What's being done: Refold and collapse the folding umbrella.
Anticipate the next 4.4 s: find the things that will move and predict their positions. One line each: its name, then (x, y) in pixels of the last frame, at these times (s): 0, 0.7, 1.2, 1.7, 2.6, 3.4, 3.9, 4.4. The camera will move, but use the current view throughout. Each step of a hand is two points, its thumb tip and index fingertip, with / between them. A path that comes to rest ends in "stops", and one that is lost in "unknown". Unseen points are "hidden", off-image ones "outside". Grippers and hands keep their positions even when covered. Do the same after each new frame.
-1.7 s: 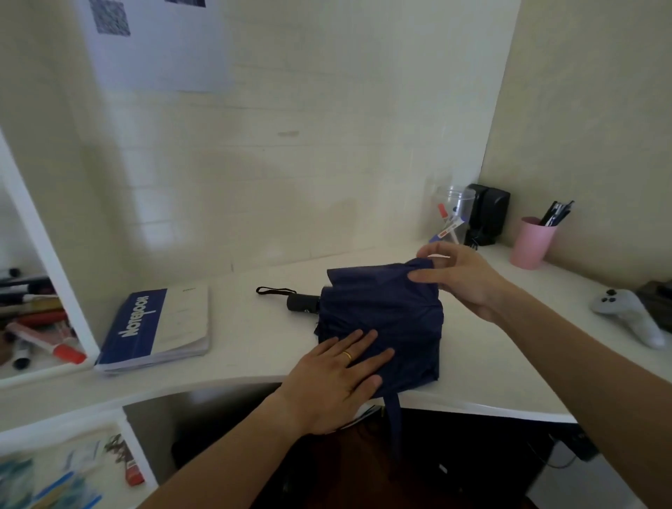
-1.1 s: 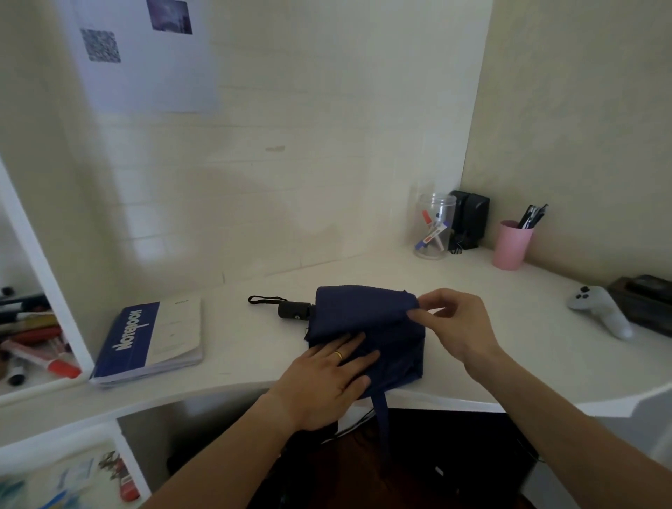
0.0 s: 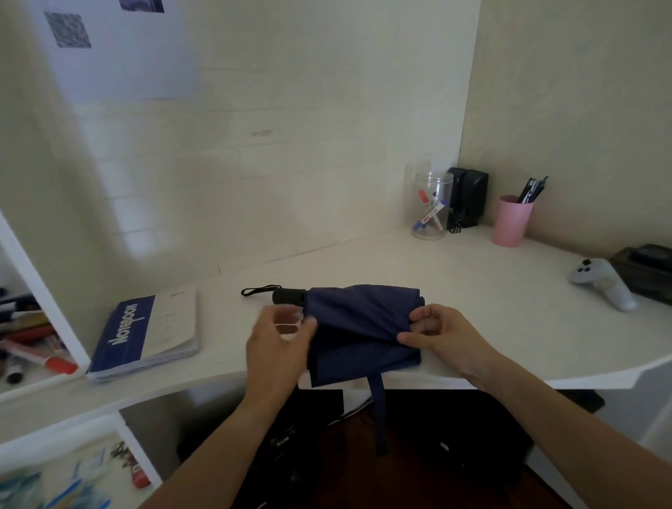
navy blue folding umbrella: (357, 317) (360, 319) (360, 319) (359, 320) (360, 324) (358, 332) stops
left hand: (312, 315)/(300, 306) (309, 305)/(310, 302) (311, 293)/(314, 297) (352, 360)/(350, 333) (324, 333)/(317, 349) (330, 345)/(328, 345) (349, 369)/(358, 335) (359, 366)/(359, 327)
right hand: (399, 339)/(408, 323) (401, 334)/(411, 336) (399, 317)/(407, 333) (402, 309)/(403, 323) (415, 335)/(418, 326) (373, 358)/(358, 320) (395, 374)/(381, 336) (381, 319)/(382, 321)

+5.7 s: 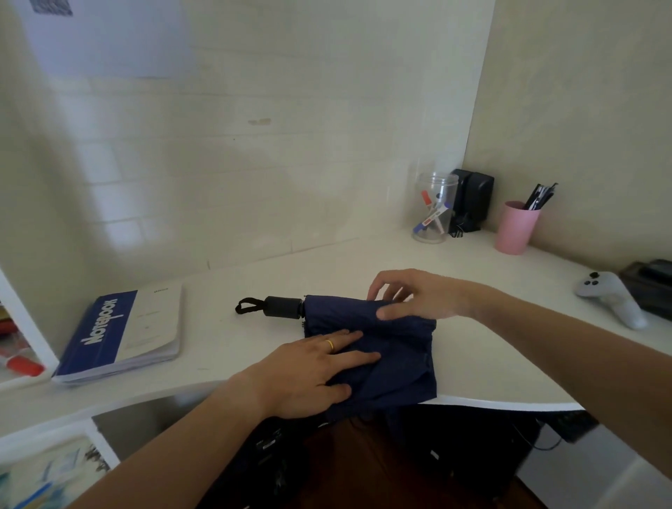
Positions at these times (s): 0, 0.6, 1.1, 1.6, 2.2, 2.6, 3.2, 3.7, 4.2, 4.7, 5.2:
navy blue folding umbrella: (362, 330) (360, 335) (363, 327) (372, 336) (378, 339) (378, 338) (378, 337) (375, 342) (381, 345) (390, 349) (395, 352)
left hand: (354, 382)/(382, 345) (358, 391)/(378, 350) (361, 406)/(374, 353) (361, 324)/(377, 298) (367, 330)/(368, 302) (384, 383)/(373, 302) (370, 387)/(398, 351) (360, 334)/(359, 287) (362, 355)/(362, 330) (366, 368)/(373, 352) (389, 352)/(388, 328)
right hand: (381, 317)/(372, 303) (395, 330)/(378, 311) (396, 326)/(378, 304) (408, 332)/(384, 313) (429, 378)/(417, 366) (439, 375)/(439, 363) (447, 372)/(450, 373) (411, 335)/(404, 318) (429, 343)/(423, 325) (441, 348)/(425, 332) (439, 417)/(455, 375)

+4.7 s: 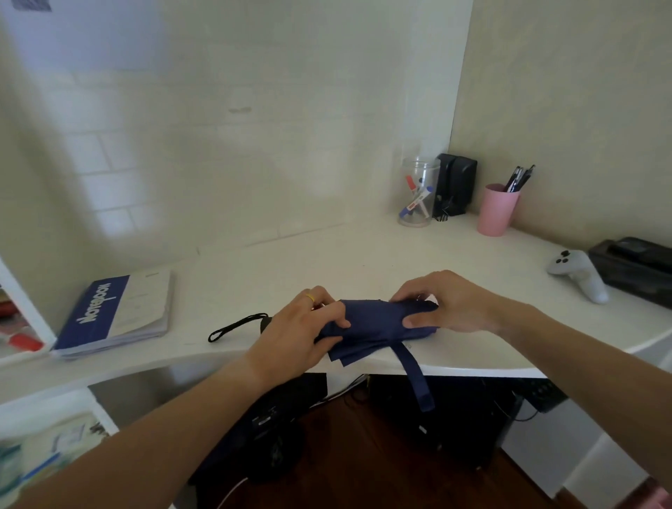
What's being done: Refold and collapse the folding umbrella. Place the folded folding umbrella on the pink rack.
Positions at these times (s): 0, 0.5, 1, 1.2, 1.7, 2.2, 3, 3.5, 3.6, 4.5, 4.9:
navy blue folding umbrella: (360, 322) (364, 325) (375, 316) (381, 330) (381, 343) (381, 345) (378, 275) (371, 229) (372, 234) (379, 230) (413, 261)
left hand: (337, 340)/(343, 325) (358, 325)/(359, 304) (374, 321)/(371, 294) (374, 344)/(372, 316) (373, 348)/(378, 329) (372, 357)/(377, 341) (404, 299)/(375, 264) (391, 153)/(382, 169) (381, 147)/(372, 157) (435, 217)/(428, 239) (439, 242)/(432, 271)
right hand: (408, 321)/(394, 307) (400, 381)/(417, 344) (404, 408)/(392, 377) (409, 402)/(395, 380) (413, 326)/(408, 327) (407, 334)/(400, 326) (384, 286)/(380, 264) (374, 274)/(386, 228) (370, 298)/(369, 261) (458, 274)/(438, 304) (448, 291)/(447, 269)

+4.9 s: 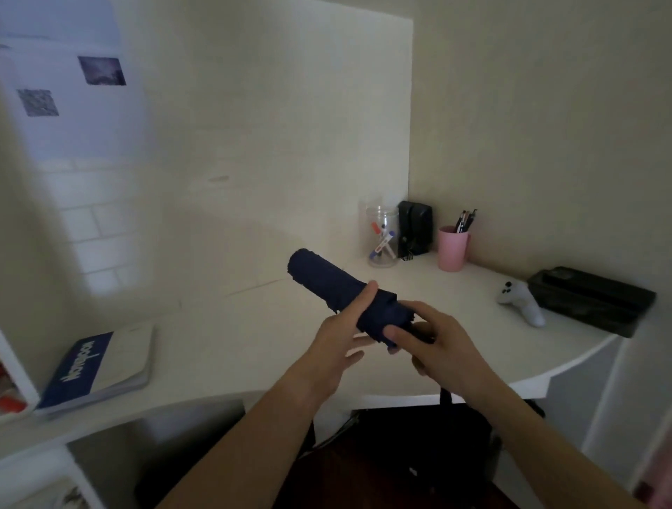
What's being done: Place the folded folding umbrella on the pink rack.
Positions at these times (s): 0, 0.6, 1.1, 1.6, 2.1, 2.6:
navy blue folding umbrella: (359, 302) (391, 351) (607, 416) outside outside outside
left hand: (376, 286)/(379, 309) (331, 352)/(336, 326) (526, 365)/(531, 349) outside outside outside
right hand: (388, 326)/(388, 307) (451, 372)/(455, 363) outside outside outside outside

